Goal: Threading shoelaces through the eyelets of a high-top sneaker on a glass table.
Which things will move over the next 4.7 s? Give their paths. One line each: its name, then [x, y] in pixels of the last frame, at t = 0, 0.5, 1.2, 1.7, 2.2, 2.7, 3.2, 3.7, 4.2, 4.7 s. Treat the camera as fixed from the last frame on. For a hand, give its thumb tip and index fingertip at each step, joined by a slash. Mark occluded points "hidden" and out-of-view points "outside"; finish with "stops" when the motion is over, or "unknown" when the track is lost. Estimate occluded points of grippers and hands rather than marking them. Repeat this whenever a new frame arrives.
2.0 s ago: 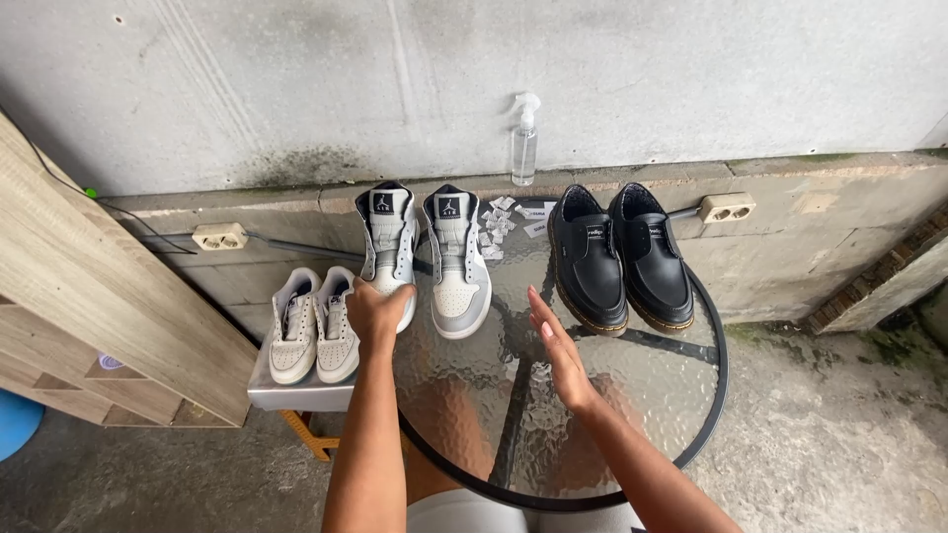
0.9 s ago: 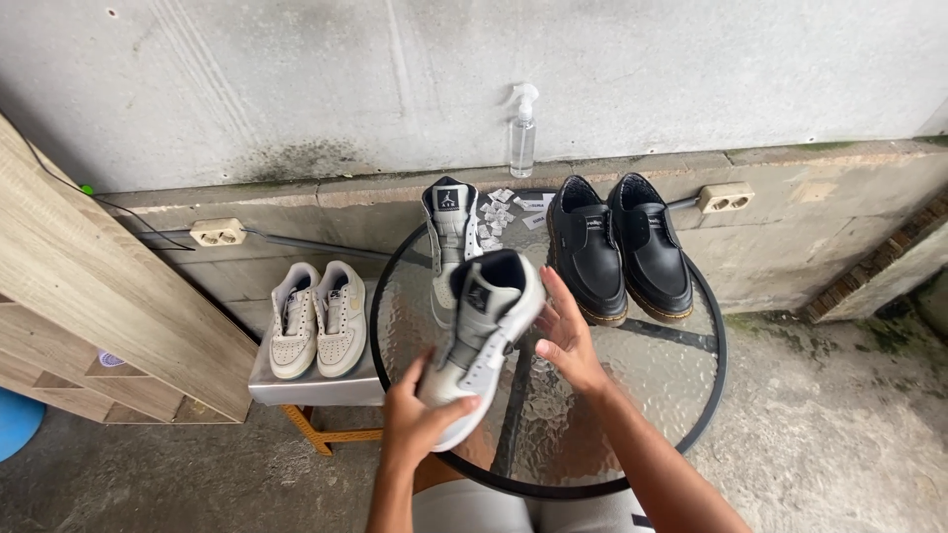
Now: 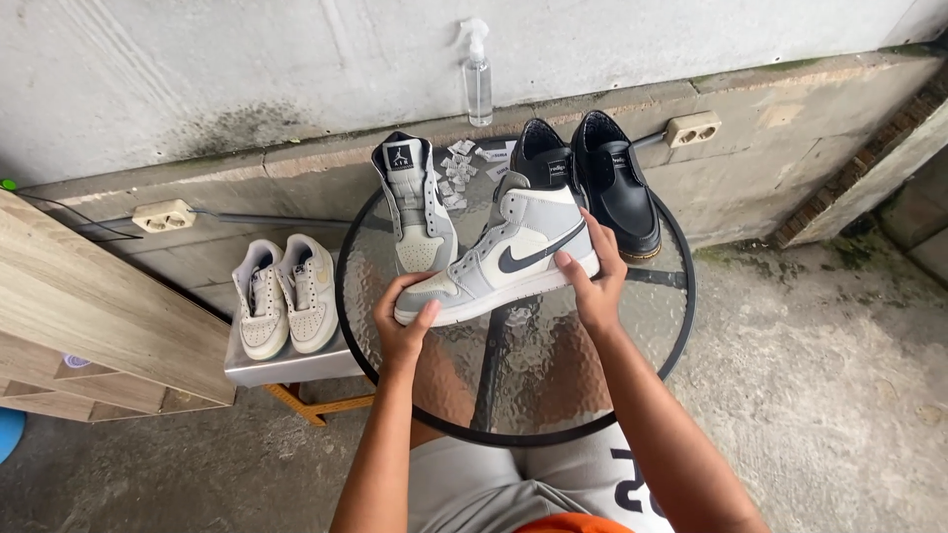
gray and white high-top sneaker: [504, 266] [501, 264] [493, 260] [487, 254] [470, 277] [470, 271] [476, 271] [469, 260] [480, 260] [484, 258]
left hand: [440, 300]/[431, 278] [441, 306]/[419, 275] [425, 297]/[412, 279] [429, 296]/[393, 267] [415, 294]/[372, 247] [405, 314]/[358, 235] [398, 307]/[379, 232] [537, 275]/[539, 230] [421, 254]/[368, 236] [392, 256]/[390, 255]
right hand: [556, 256]/[581, 213] [555, 268]/[571, 211] [555, 276]/[564, 209] [548, 278]/[575, 200] [521, 307]/[558, 230] [592, 324]/[560, 211] [553, 260]/[547, 236] [537, 281]/[558, 232] [578, 239]/[544, 227] [528, 291]/[566, 230]

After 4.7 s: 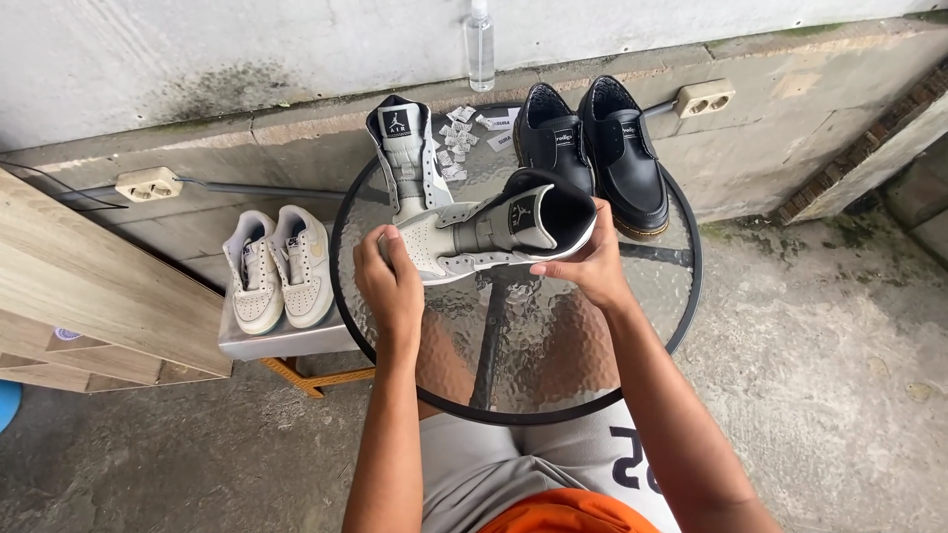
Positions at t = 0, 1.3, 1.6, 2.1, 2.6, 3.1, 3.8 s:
gray and white high-top sneaker: [489, 234] [506, 240] [483, 264] [499, 267] [501, 281] [492, 278] [496, 264]
left hand: [392, 232]/[389, 230] [520, 259]/[449, 213] [504, 302]/[459, 243] [532, 299]/[498, 233] [524, 313]/[485, 262] [513, 315]/[458, 255] [504, 282]/[457, 237]
right hand: [534, 270]/[576, 206] [545, 269]/[558, 228] [523, 291]/[528, 234] [535, 292]/[550, 215] [541, 283]/[556, 223] [540, 273]/[560, 217] [553, 243]/[574, 208]

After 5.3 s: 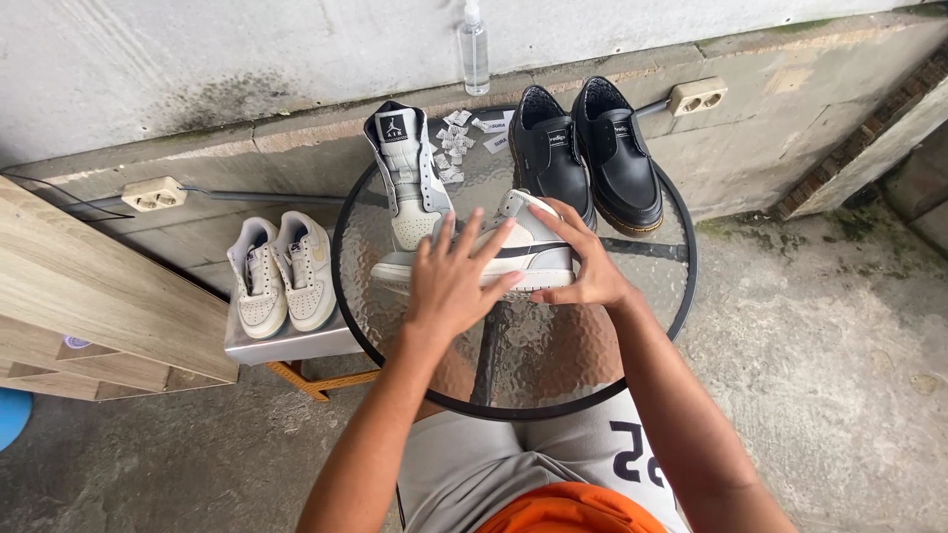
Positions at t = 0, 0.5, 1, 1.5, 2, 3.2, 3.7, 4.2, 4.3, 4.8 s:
gray and white high-top sneaker: [501, 256] [480, 256] [495, 259] [488, 260] [496, 244] [526, 227] [506, 257] [486, 282] [487, 280] [454, 271]
left hand: [521, 276]/[510, 221] [444, 284]/[425, 244] [557, 267]/[474, 217] [478, 198]/[438, 207] [491, 224]/[484, 193] [502, 280]/[481, 219] [456, 287]/[444, 257] [420, 235]/[426, 249] [415, 236]/[424, 249] [600, 313]/[577, 223]
right hand: [532, 305]/[531, 208] [524, 300]/[526, 215] [566, 244]/[542, 194] [534, 334]/[493, 222] [476, 301]/[485, 193] [561, 241]/[578, 151] [596, 230]/[577, 183] [558, 350]/[555, 207] [540, 344]/[579, 191] [524, 302]/[536, 226]

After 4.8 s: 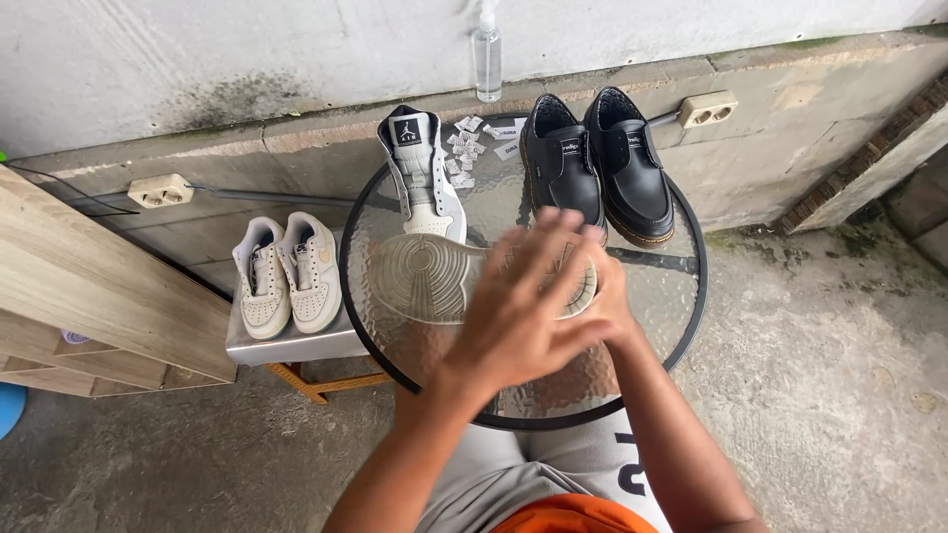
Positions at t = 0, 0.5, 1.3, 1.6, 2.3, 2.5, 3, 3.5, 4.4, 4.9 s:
gray and white high-top sneaker: [468, 277] [511, 266] [505, 253] [499, 243] [509, 283] [511, 280] [510, 285] [513, 283] [508, 292] [508, 292]
black shoelace: hidden hidden [566, 276] [566, 276] [566, 276] [566, 276] [566, 276] [583, 261] [564, 217] [547, 205]
left hand: [620, 324]/[600, 233] [426, 266]/[429, 219] [393, 234]/[404, 242] [413, 250]/[413, 251] [507, 285]/[483, 269] [560, 293]/[515, 242] [561, 299]/[515, 243] [560, 295]/[515, 240] [537, 199]/[552, 196] [498, 174]/[520, 174]
right hand: [539, 310]/[552, 234] [564, 320]/[597, 219] [602, 233]/[586, 186] [573, 270]/[587, 181] [538, 310]/[555, 246] [538, 312]/[556, 240] [546, 312]/[565, 235] [562, 236]/[563, 237] [583, 237]/[569, 221] [553, 212]/[546, 219]

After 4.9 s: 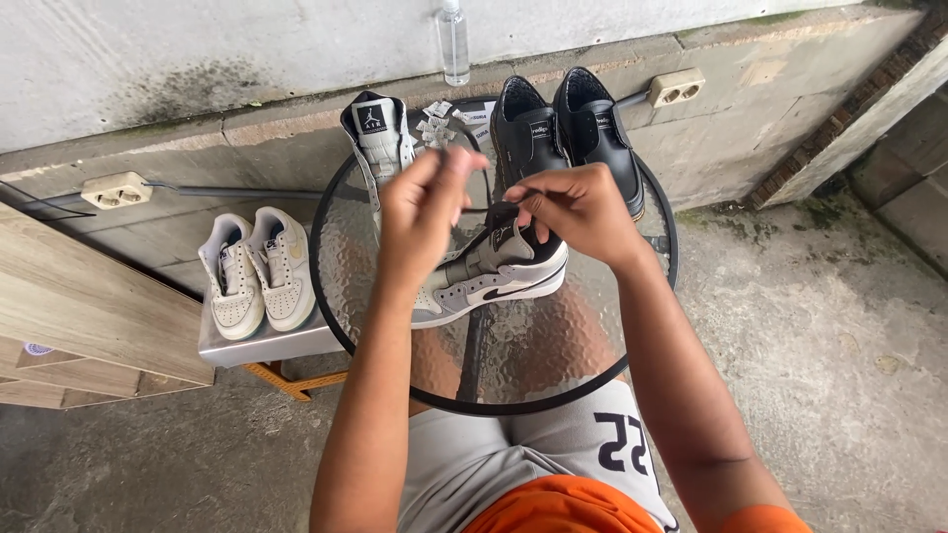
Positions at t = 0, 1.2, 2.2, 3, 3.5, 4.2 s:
black shoelace: [486, 192] [452, 188] [477, 201] [532, 197] [392, 137] [380, 121]
left hand: [460, 160]/[483, 160] [533, 238]/[518, 217] [419, 245]/[428, 238] [399, 257]/[379, 246] [471, 143]/[485, 117] [421, 6]/[471, 26]
right hand: [521, 198]/[513, 205] [485, 180]/[485, 188] [598, 19]/[590, 92] [612, 27]/[619, 72] [454, 74]/[406, 124] [443, 156]/[428, 126]

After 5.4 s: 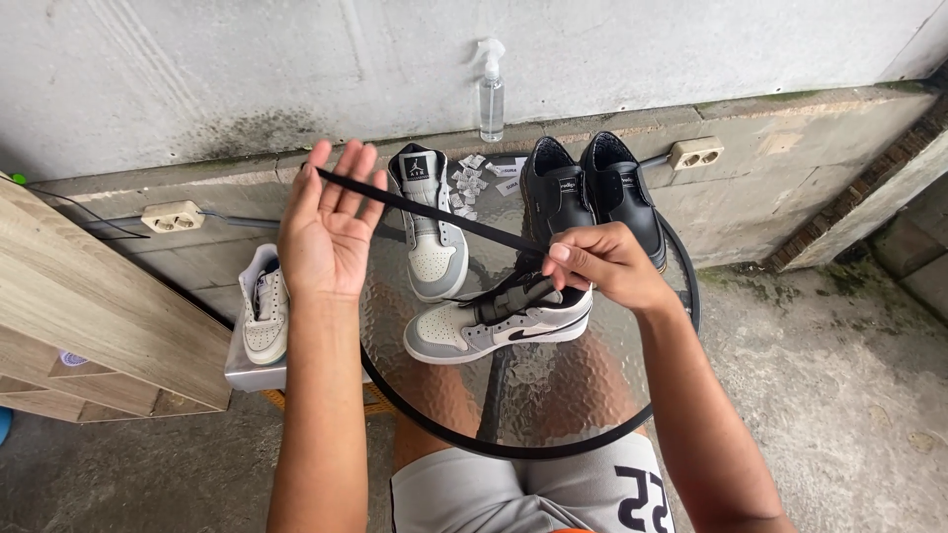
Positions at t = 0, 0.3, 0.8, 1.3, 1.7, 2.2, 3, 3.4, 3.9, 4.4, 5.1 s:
black shoelace: [441, 216] [462, 230] [472, 241] [496, 253] [464, 224] [461, 222] [479, 228] [495, 232] [501, 230] [500, 230] [484, 220]
left hand: [311, 167]/[327, 147] [288, 197]/[292, 180] [273, 238]/[278, 223] [521, 258]/[520, 235] [438, 220]/[448, 220] [417, 221]/[417, 226] [520, 143]/[522, 169] [544, 120]/[563, 145] [517, 138]/[549, 130] [520, 121]/[558, 125] [431, 74]/[457, 77]
right hand: [556, 248]/[548, 276] [593, 222]/[589, 252] [625, 198]/[621, 227] [507, 225]/[509, 252] [527, 213]/[528, 239] [534, 205]/[531, 230] [506, 211]/[498, 235] [543, 169]/[536, 149] [509, 184]/[539, 160] [516, 179]/[492, 193] [511, 269]/[491, 277]

